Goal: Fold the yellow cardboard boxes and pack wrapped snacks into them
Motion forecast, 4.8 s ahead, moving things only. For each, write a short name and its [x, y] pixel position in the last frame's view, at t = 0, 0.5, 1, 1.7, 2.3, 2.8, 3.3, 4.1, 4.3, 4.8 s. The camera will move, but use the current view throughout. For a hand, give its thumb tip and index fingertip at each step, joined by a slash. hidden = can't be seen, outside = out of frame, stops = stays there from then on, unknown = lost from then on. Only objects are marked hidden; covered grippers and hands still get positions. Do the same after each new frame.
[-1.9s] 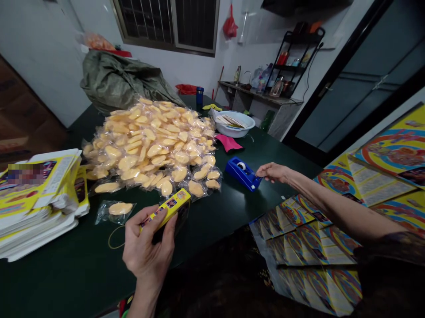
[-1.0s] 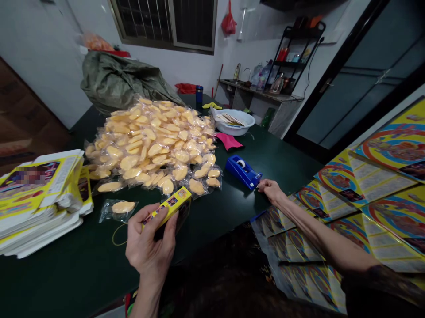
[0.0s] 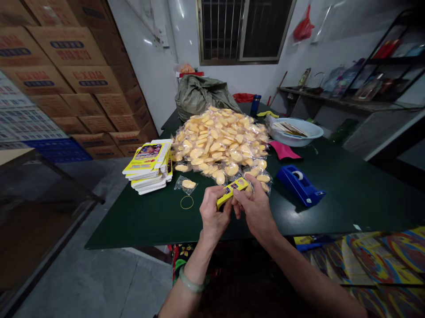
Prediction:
yellow printed snack box: [232, 191] [229, 192] [207, 202] [211, 206] [214, 196] [212, 195] [221, 196] [212, 196] [212, 197] [207, 203]
bunch of wrapped yellow snacks: hidden hidden hidden [262, 176] [257, 179] [253, 176] [245, 171] [227, 173] [225, 176] [222, 181]
left hand: [232, 197]/[229, 193] [226, 200]/[227, 192] [185, 192]/[181, 191] [214, 222]/[210, 190] [223, 207]/[214, 179] [222, 206]/[216, 179] [230, 207]/[225, 176] [226, 199]/[214, 174] [224, 204]/[216, 179] [219, 210]/[212, 184]
right hand: [234, 189]/[244, 175] [229, 186]/[234, 184] [235, 218]/[227, 206] [235, 188]/[229, 189] [256, 180]/[258, 177] [252, 170]/[260, 173] [245, 176]/[251, 174] [233, 177]/[227, 166] [233, 181]/[228, 182] [227, 181]/[218, 177]

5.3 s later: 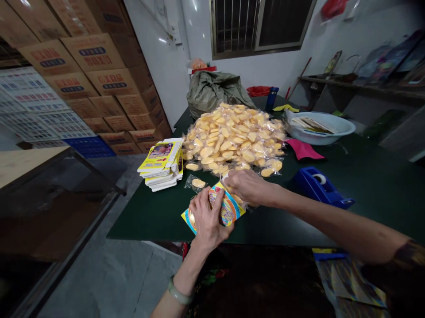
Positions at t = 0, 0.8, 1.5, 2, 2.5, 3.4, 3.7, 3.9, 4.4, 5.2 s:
yellow printed snack box: [216, 208] [190, 193] [219, 200] [222, 200] [211, 197] [223, 196] [225, 200] [216, 205] [209, 205] [210, 206]
bunch of wrapped yellow snacks: [214, 188] [185, 193] [217, 198] hidden hidden hidden hidden hidden hidden hidden
wrapped yellow snack: hidden [250, 186] [250, 186] [225, 184] [209, 195] hidden hidden hidden hidden hidden
wrapped yellow snack: hidden hidden hidden hidden [252, 187] [233, 169] [226, 179] [222, 186] [210, 203] hidden
left hand: [227, 216]/[221, 190] [214, 198]/[170, 188] [233, 209]/[200, 194] [238, 206]/[211, 192] [228, 204]/[192, 194] [237, 201]/[210, 188] [241, 206]/[215, 194] [222, 207]/[192, 190] [197, 200]/[183, 199] [193, 205]/[194, 200]
right hand: [227, 188]/[228, 192] [260, 176]/[263, 178] [247, 178]/[251, 181] [228, 178]/[231, 184] [252, 178]/[255, 178] [234, 173]/[241, 174] [230, 194]/[236, 198] [230, 206]/[223, 213] [228, 194]/[228, 192] [230, 191]/[223, 192]

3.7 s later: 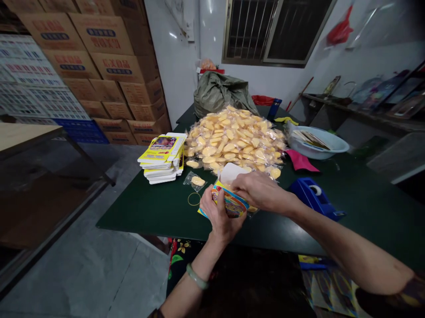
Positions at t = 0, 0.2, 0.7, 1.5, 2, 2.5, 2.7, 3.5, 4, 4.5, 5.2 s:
yellow printed snack box: [229, 199] [220, 203] [214, 201] [215, 202] [217, 200] [220, 201] [218, 202] [221, 206] [229, 197] stops
wrapped yellow snack: [234, 178] [228, 184] [215, 199] hidden hidden hidden hidden hidden hidden hidden hidden
left hand: [242, 206]/[222, 191] [226, 205]/[198, 185] [202, 195]/[187, 193] [199, 200]/[199, 195] [203, 199]/[202, 193] [209, 201]/[211, 197] [206, 203]/[208, 200] [223, 219]/[217, 207] [225, 197]/[225, 192] stops
right hand: [235, 193]/[241, 198] [233, 205]/[226, 211] [234, 193]/[233, 191] [235, 190]/[229, 191] [236, 191]/[226, 188] [234, 200]/[227, 193] [234, 199]/[225, 192] [233, 207]/[227, 200] [336, 197]/[332, 199] [333, 204]/[336, 207] [336, 210]/[342, 219]

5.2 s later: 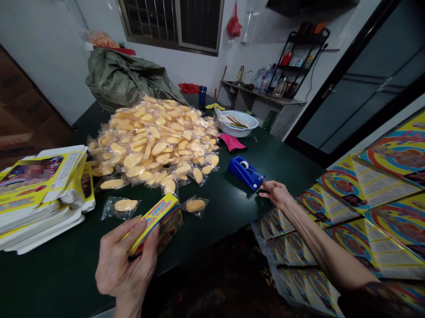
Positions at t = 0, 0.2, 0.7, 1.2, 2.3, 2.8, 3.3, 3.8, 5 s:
yellow printed snack box: [158, 225] [155, 227] [161, 225] [167, 220] [200, 211] hidden hidden hidden hidden
yellow printed snack box: [37, 178] [37, 178] [37, 178] [37, 178] [37, 178] [37, 178] [33, 183] [22, 182] [117, 230]
left hand: [155, 226]/[145, 220] [155, 226]/[146, 221] [155, 232]/[142, 236] [160, 237]/[140, 242] [148, 217]/[140, 203] outside [61, 202]/[5, 199] [61, 219]/[18, 210] [131, 281]/[125, 247]
right hand: [261, 180]/[266, 185] [261, 183]/[267, 189] [189, 227]/[192, 194] [151, 231]/[174, 194] [217, 213]/[215, 209] unknown

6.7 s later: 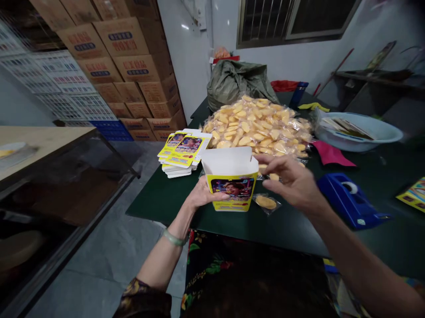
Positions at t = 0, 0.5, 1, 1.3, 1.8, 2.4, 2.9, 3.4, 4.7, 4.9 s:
yellow printed snack box: [231, 183] [231, 199] [232, 197] [231, 195] [230, 196] [231, 199] [232, 195] [234, 198] [262, 193] [270, 197]
left hand: [231, 198]/[231, 182] [231, 216]/[226, 196] [216, 206]/[218, 194] [212, 190]/[207, 178] [209, 190]/[213, 192] [219, 197]/[221, 196] [228, 203]/[221, 197] [228, 197]/[221, 195] [261, 203]/[259, 198] [266, 207]/[265, 204]
right hand: [262, 180]/[267, 170] [246, 208]/[249, 191] [251, 204]/[245, 191] [255, 189]/[253, 177] [253, 208]/[245, 193] [251, 203]/[246, 199] [247, 202]/[243, 195] [375, 194]/[371, 196] [371, 223]/[382, 232] [349, 225]/[349, 231]

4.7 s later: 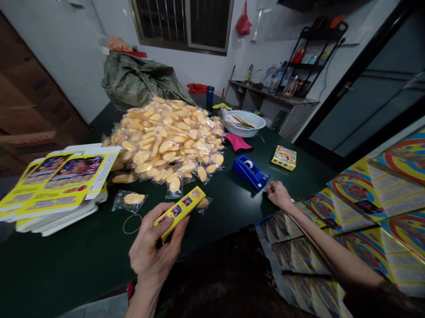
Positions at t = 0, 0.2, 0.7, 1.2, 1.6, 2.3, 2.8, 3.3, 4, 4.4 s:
yellow printed snack box: [179, 211] [189, 212] [183, 210] [189, 211] [173, 214] [123, 269] [113, 265] [131, 234] [148, 228] [151, 227]
wrapped yellow snack: hidden hidden hidden hidden hidden [180, 177] [180, 177] [189, 171] [188, 177] [170, 195]
left hand: [186, 220]/[176, 219] [189, 223]/[183, 224] [186, 220]/[179, 226] [190, 222]/[186, 228] [178, 222]/[167, 231] [54, 247]/[53, 268] [141, 268]/[109, 233] [149, 242]/[128, 211] [164, 235]/[150, 201] [168, 233]/[151, 199]
right hand: [266, 190]/[272, 193] [254, 201]/[255, 206] [195, 212]/[206, 174] [190, 206]/[197, 184] [175, 209]/[179, 201] [162, 259]/[140, 260] [135, 229]/[135, 244] [186, 171]/[195, 168] [192, 170]/[194, 163] [174, 186]/[169, 186]

